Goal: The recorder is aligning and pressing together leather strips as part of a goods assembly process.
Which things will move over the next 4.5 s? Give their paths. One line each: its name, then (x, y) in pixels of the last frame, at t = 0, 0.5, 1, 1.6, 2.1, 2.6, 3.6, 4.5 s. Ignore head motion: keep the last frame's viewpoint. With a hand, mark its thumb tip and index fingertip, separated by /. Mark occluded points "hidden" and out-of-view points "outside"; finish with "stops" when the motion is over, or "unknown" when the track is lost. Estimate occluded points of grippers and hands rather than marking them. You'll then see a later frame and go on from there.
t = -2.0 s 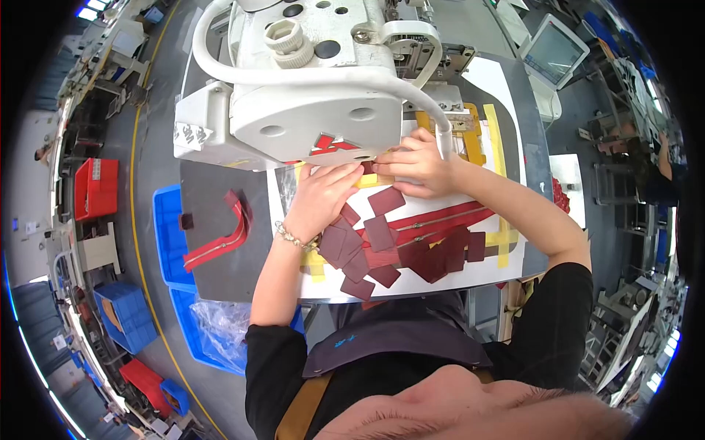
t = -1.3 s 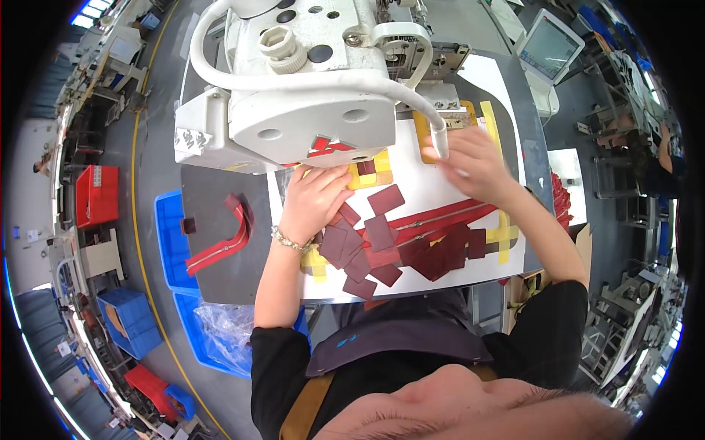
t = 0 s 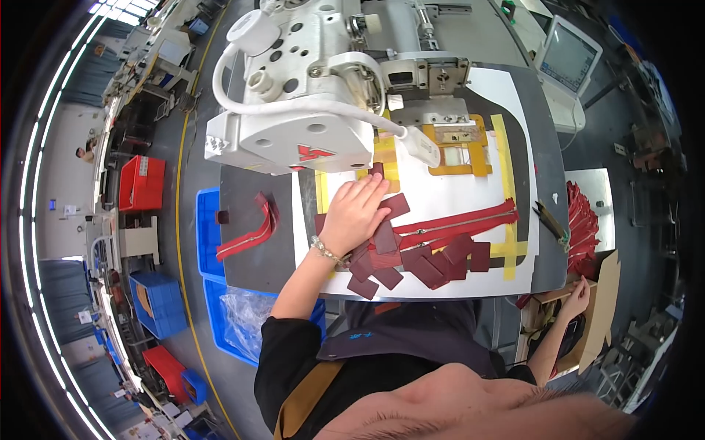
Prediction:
bunch of red zippers: hidden hidden hidden hidden (565, 264) (584, 260) (436, 215) (427, 203)
left hand: (385, 210)/(386, 184) (372, 206)/(368, 185) (330, 191)/(331, 185) (335, 183)/(336, 177) (328, 181)/(328, 175) (332, 184)/(334, 179) (394, 227)/(408, 209) (377, 229)/(372, 220)
right hand: (582, 280)/(582, 275) (571, 271)/(573, 266) (527, 276)/(539, 266) (555, 253)/(555, 262) (560, 256)/(558, 266) (601, 271)/(601, 264) (494, 213)/(481, 198) (496, 204)/(491, 197)

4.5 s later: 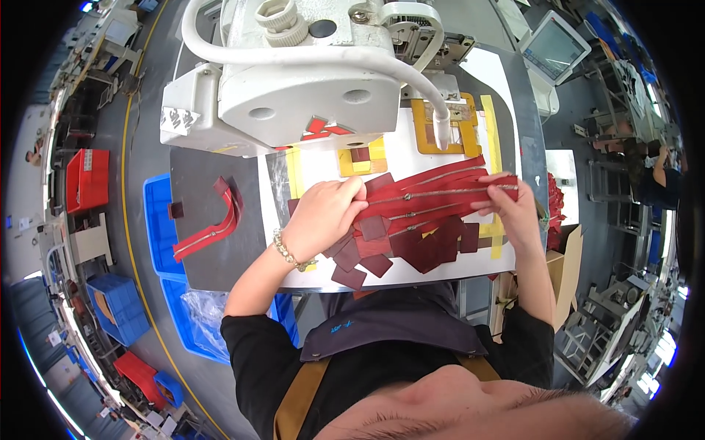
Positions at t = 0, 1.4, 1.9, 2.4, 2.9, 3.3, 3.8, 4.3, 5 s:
red zipper: (441, 195) (426, 146) (415, 150) (456, 144) (495, 140) (492, 142) (500, 143) (502, 141) (499, 134)
bunch of red zippers: (430, 187) (361, 195) stops
left hand: (361, 212)/(357, 202) (406, 221)/(395, 166) (368, 208)/(370, 194) (382, 227)/(381, 185) (382, 233)/(374, 195) (380, 235)/(374, 191) (375, 233)/(366, 196) (341, 248)/(336, 213) (384, 224)/(376, 191)
right hand: (489, 186)/(481, 178) (480, 119)/(485, 110) (403, 135)/(394, 121) (433, 171)/(409, 158) (423, 174)/(405, 157) (422, 175)/(405, 158) (423, 180)/(402, 164) (428, 174)/(404, 157) (410, 184)/(391, 167)

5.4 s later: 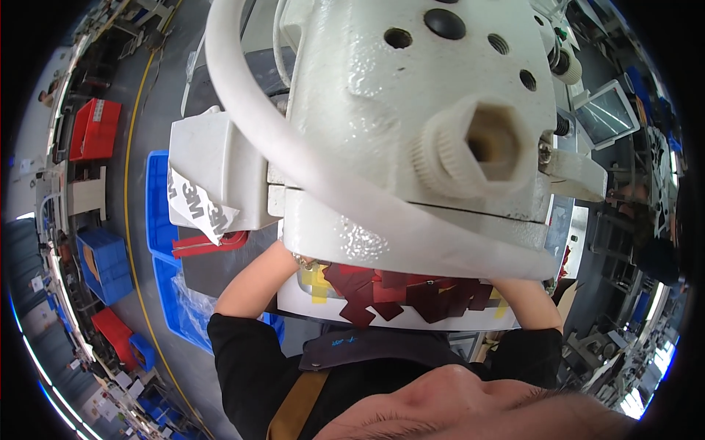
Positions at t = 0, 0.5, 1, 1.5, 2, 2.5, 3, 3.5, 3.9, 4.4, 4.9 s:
red zipper: hidden hidden hidden (475, 241) (475, 237) (484, 236) (481, 236) (480, 236) (478, 233) (469, 232) (460, 233)
left hand: (377, 221)/(378, 187) (374, 224)/(386, 201) (376, 221)/(386, 206) (377, 223)/(384, 205) (379, 215)/(389, 195) (377, 219)/(383, 194) (376, 215)/(387, 191) stops
right hand: (440, 236)/(433, 223) (436, 236)/(432, 222) (415, 234)/(412, 216) (413, 228)/(408, 202) (416, 225)/(409, 200) (414, 226)/(406, 202) (414, 224)/(406, 199) (414, 226)/(405, 200) stops

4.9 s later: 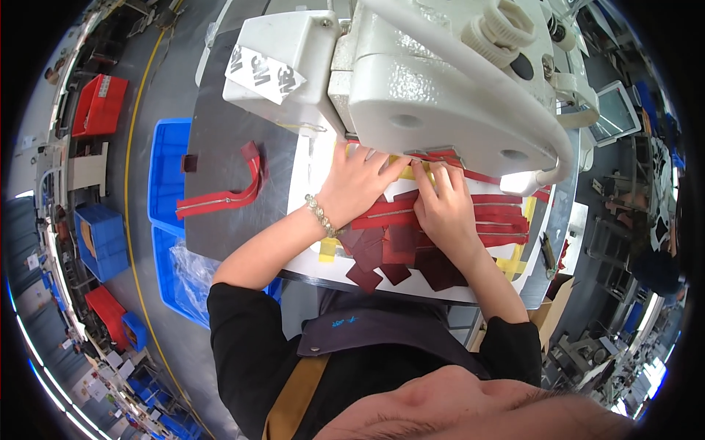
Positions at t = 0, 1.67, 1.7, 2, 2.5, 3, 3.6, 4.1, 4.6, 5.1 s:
red zipper: (478, 176) (492, 175) (493, 174) (515, 176) (515, 176) (515, 176) (505, 186) (475, 174) (477, 182) (472, 183)
left hand: (385, 175)/(402, 161) (378, 164)/(379, 145) (376, 164)/(373, 147) (381, 155)/(374, 125) (390, 159)/(382, 135) (379, 178)/(370, 146) (391, 185)/(384, 139) (394, 180)/(383, 150) stops
right hand: (427, 198)/(420, 167) (421, 192)/(421, 168) (421, 190)/(421, 167) (425, 180)/(428, 157) (427, 180)/(428, 157) (426, 202)/(426, 181) (430, 191)/(436, 185) (463, 136)/(473, 110) (442, 169)/(451, 157) (447, 163)/(447, 156)

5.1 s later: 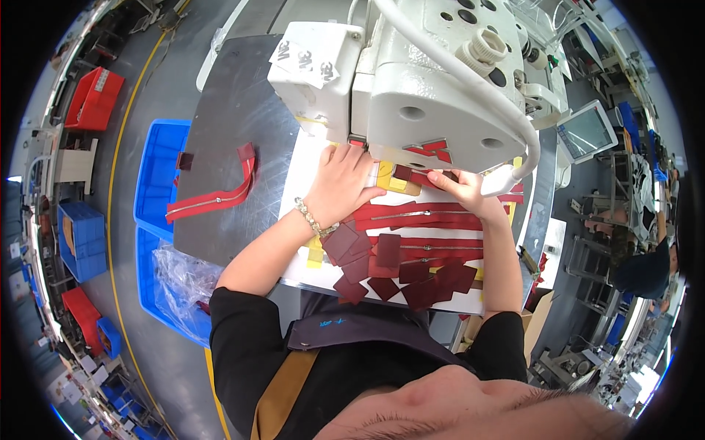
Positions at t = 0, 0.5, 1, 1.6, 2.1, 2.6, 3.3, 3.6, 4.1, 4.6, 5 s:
folded maroon leather tab: (403, 173) (405, 173) (411, 179) (427, 173) (409, 213) (372, 216) (381, 198) (382, 196) (371, 179) (360, 202) (313, 186)
red zipper: (456, 185) (452, 184) (464, 195) (497, 205) (483, 222) (399, 234) (390, 230) (394, 232) (407, 226) (381, 266) (346, 273)
left hand: (382, 193)/(376, 159) (382, 192)/(375, 161) (380, 192)/(372, 169) (378, 189)/(377, 174) (377, 186)/(364, 186) (368, 177)/(355, 198) (383, 194)/(351, 197) (383, 191)/(353, 196) (371, 173)/(343, 182) (363, 199)/(334, 198) (313, 182)/(284, 173)
right hand: (431, 174)/(431, 170) (424, 176)/(433, 175) (412, 181)/(415, 190) (430, 180)/(435, 173) (407, 216)/(415, 223) (379, 224)/(375, 238) (388, 212)/(373, 221) (389, 210)/(372, 219) (404, 240)/(397, 207) (405, 304)/(373, 299) (395, 329)/(356, 320)

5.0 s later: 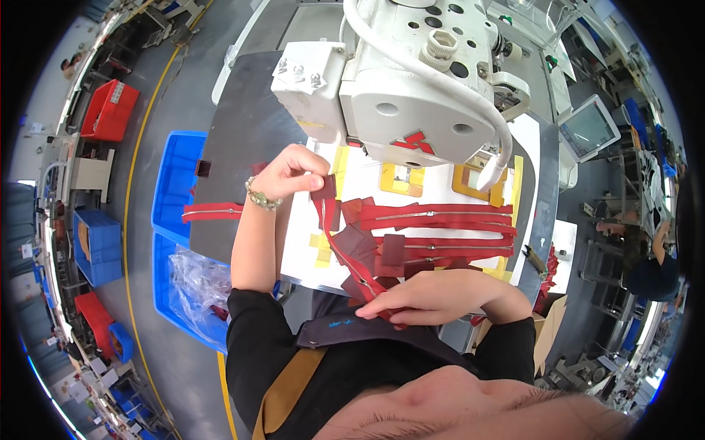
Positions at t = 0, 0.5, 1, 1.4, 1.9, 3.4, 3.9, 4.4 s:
folded maroon leather tab: (323, 187) (303, 144) (305, 141) (305, 141) (305, 141) (305, 141) hidden hidden
red zipper: (352, 267) (270, 201) (259, 191) stops
pile of maroon leather pieces: (361, 253) (361, 253) (361, 253) (366, 261) (378, 260) stops
pile of dark maroon leather pieces: (427, 267) (427, 267) (434, 278) (436, 275) (435, 269) (437, 278) stops
left hand: (322, 183)/(297, 177) (301, 136)/(292, 145) (349, 261)/(354, 223) (367, 306)/(384, 254) (390, 267)/(408, 236) (405, 213)/(398, 213) stops
right hand: (400, 323)/(362, 313) (288, 300)/(265, 262) (430, 307)/(426, 297) (415, 305)/(430, 279) (416, 289)/(426, 264) (414, 228)/(416, 212) (413, 221)/(414, 215) (418, 221)/(417, 220)

